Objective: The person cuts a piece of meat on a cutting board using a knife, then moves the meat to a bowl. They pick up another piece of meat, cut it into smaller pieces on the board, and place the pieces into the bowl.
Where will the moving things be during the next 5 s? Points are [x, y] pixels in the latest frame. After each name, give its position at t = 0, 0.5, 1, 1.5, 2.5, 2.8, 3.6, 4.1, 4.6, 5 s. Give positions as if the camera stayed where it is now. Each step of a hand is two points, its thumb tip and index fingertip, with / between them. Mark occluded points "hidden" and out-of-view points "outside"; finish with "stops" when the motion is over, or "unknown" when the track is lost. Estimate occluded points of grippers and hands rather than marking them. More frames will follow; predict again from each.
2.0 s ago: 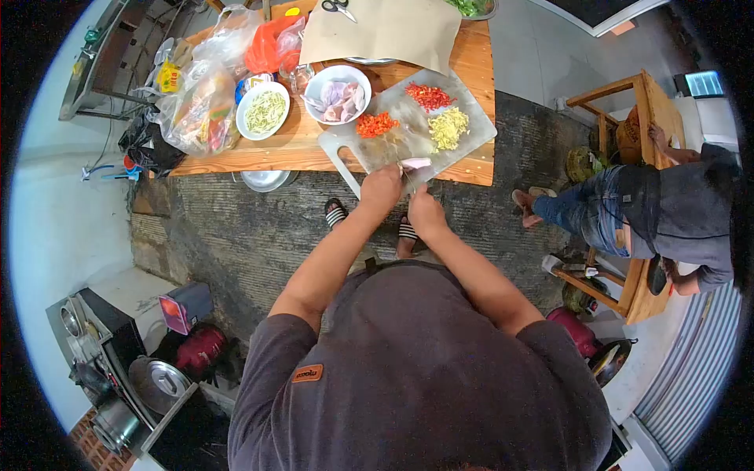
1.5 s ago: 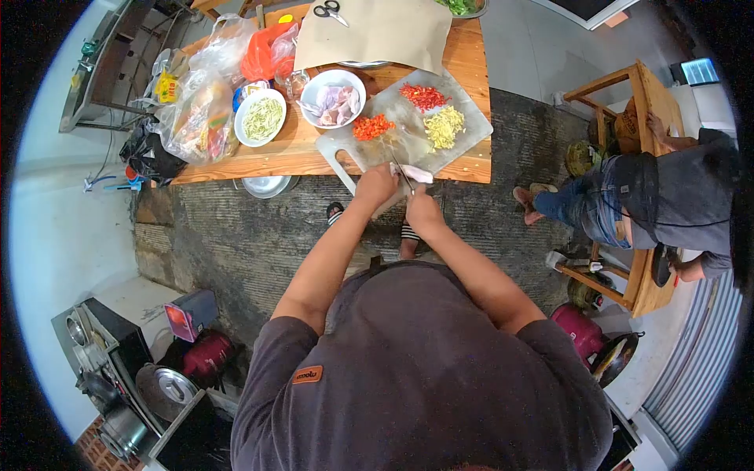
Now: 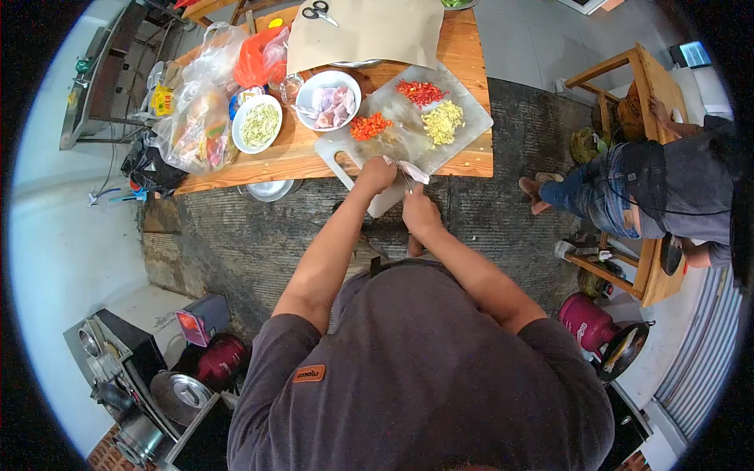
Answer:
kitchen knife: [405, 178] [406, 177] [409, 175] [409, 172] [404, 161] [394, 153] [385, 157] [425, 166] [429, 175] [430, 177]
small raw chicken piece: [415, 172] [411, 167] [411, 166] [411, 166] [405, 172] [404, 168] [361, 169] [335, 91] stops
raw chicken offcut: [389, 160] [388, 161] [382, 166] [377, 175] [363, 185] [367, 176] [344, 152] hidden hidden hidden
left hand: [392, 162]/[388, 175] [396, 166]/[389, 170] [387, 166]/[379, 177] [383, 179]/[380, 192] [360, 186]/[369, 177] [364, 178]/[373, 173] [354, 151]/[360, 146] [337, 97]/[321, 89] [312, 105]/[312, 101] [315, 104]/[314, 101]
right hand: [407, 191]/[415, 192] [409, 192]/[417, 192] [412, 188]/[421, 186] [411, 186]/[423, 180] [407, 187]/[418, 170] [405, 178]/[416, 165] [366, 188]/[379, 183] [410, 189]/[419, 191] [417, 196]/[425, 201] [418, 199]/[426, 205]

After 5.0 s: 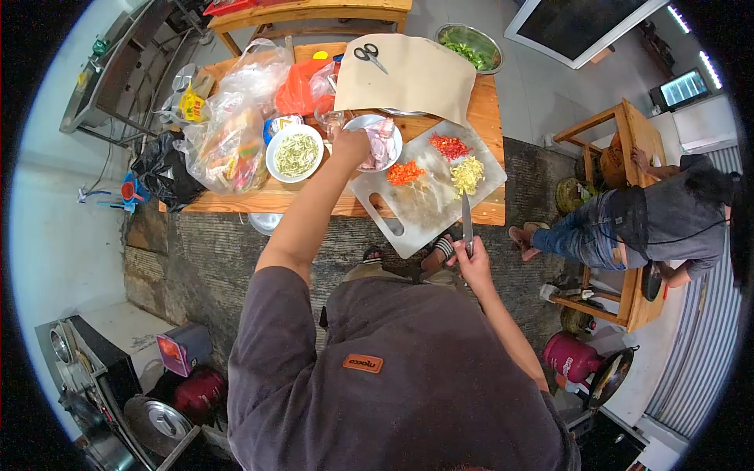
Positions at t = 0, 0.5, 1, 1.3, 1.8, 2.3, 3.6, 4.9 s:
kitchen knife: [467, 223] [463, 220] [461, 217] [462, 216] [454, 215] [452, 212] [459, 189] [467, 194]
large raw chicken wing: [369, 141] [368, 142] [374, 138] [376, 135] [364, 133] [364, 131] [439, 206] [431, 212]
left hand: [359, 145]/[357, 141] [354, 155]/[353, 149] [355, 138]/[355, 135] [357, 126]/[357, 126] [350, 118]/[352, 117] [350, 113]/[348, 113] [444, 236]/[439, 223] [422, 208]/[423, 191]
right hand: [456, 242]/[460, 247] [454, 238]/[456, 243] [452, 235]/[455, 240] [453, 234]/[456, 239] [447, 234]/[449, 237] [443, 229]/[446, 233] [446, 214]/[448, 214] [460, 215]/[461, 212]

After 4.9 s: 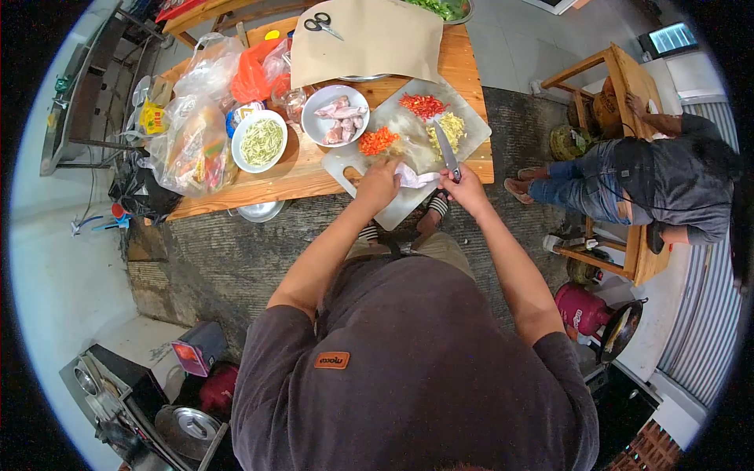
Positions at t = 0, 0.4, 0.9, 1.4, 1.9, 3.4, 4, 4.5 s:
kitchen knife: [448, 154] [438, 164] [428, 188] [420, 186] [419, 186] [417, 185] stops
left hand: [399, 177]/[398, 158] [410, 187]/[412, 175] [411, 186]/[412, 174] stops
right hand: [442, 178]/[443, 174] [437, 185]/[441, 190] [426, 204]/[431, 210] [419, 202]/[426, 206] stops

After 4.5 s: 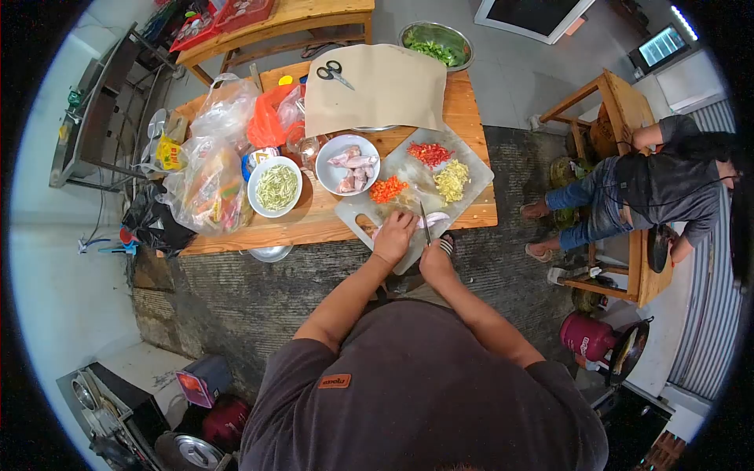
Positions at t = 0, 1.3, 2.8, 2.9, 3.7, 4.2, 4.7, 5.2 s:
kitchen knife: [425, 226] [425, 230] [424, 225] [426, 238] [429, 234] [436, 238] [442, 235] [446, 239]
large raw chicken wing: [419, 223] [421, 220] [423, 223] [423, 224] [423, 221] [427, 221] [432, 222] [403, 237]
left hand: [414, 231]/[417, 217] [414, 229]/[416, 217] [416, 230]/[417, 220] [417, 227]/[418, 216] [415, 223]/[415, 213] [418, 224]/[415, 214] [420, 225]/[415, 216] [435, 219]/[428, 212]
right hand: [425, 246]/[432, 246] [425, 249]/[432, 251] [424, 244]/[431, 245] [425, 250]/[433, 251] [432, 249]/[439, 251] [445, 250]/[452, 250] [453, 247]/[460, 243] [453, 250]/[460, 242]

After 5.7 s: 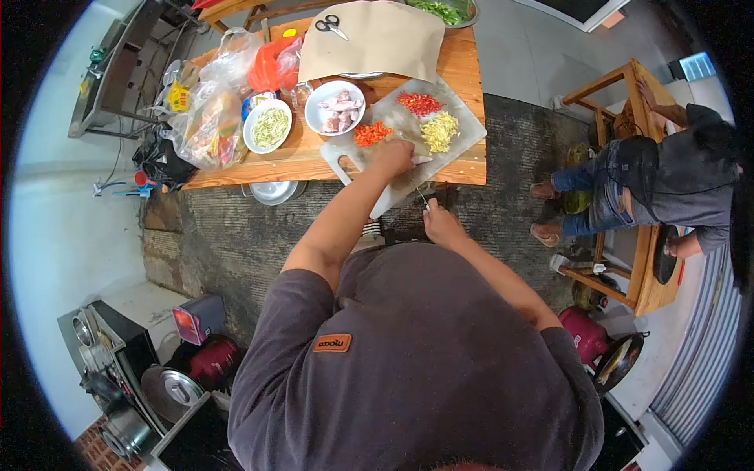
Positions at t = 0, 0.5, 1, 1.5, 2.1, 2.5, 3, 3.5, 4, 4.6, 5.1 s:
kitchen knife: [422, 194] [415, 189] [411, 193] [414, 193] [413, 192] [413, 189] [411, 178] [426, 187] [425, 191] [411, 182] [403, 178]
large raw chicken wing: [368, 174] [368, 174] [368, 174] [368, 174] [368, 174] [368, 174] [368, 174] [376, 171] [388, 163] stops
raw chicken wing tip: [423, 159] [424, 160] [428, 159] [422, 151] [415, 142] [410, 135] [333, 98] stops
left hand: [411, 163]/[408, 156] [413, 160]/[410, 157] [414, 162]/[414, 160] [413, 163]/[413, 157] [411, 161]/[410, 159] [404, 150]/[396, 144] [325, 102]/[321, 99] [381, 187]/[366, 171] [386, 170]/[377, 160] [391, 176]/[383, 158] [389, 170]/[383, 162]
right hand: [425, 214]/[431, 210] [415, 199]/[422, 201] [411, 201]/[419, 204] [414, 200]/[422, 203] [416, 203]/[421, 203] [416, 199]/[423, 200] [420, 194]/[431, 196] [427, 204]/[438, 208] [425, 207]/[434, 209] [414, 202]/[422, 202] [407, 198]/[415, 198]

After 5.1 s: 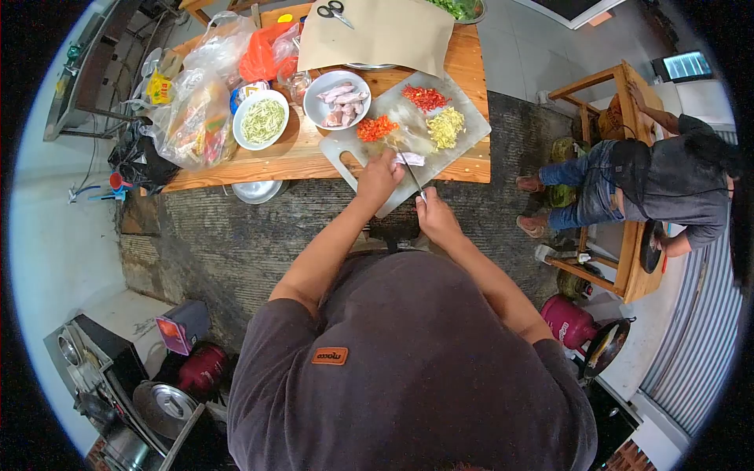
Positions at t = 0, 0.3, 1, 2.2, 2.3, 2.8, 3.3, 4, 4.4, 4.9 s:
kitchen knife: [413, 177] [411, 175] [408, 174] [408, 169] [411, 178] [411, 173] [405, 162] [420, 172] [412, 179] [404, 173]
right hand: [420, 198]/[426, 197] [416, 196]/[422, 194] [412, 191]/[419, 194] [415, 189]/[418, 186] [419, 198]/[422, 196] [420, 194]/[424, 191] [416, 185]/[422, 182] [424, 194]/[430, 194] [415, 200]/[422, 196] [409, 195]/[416, 193]

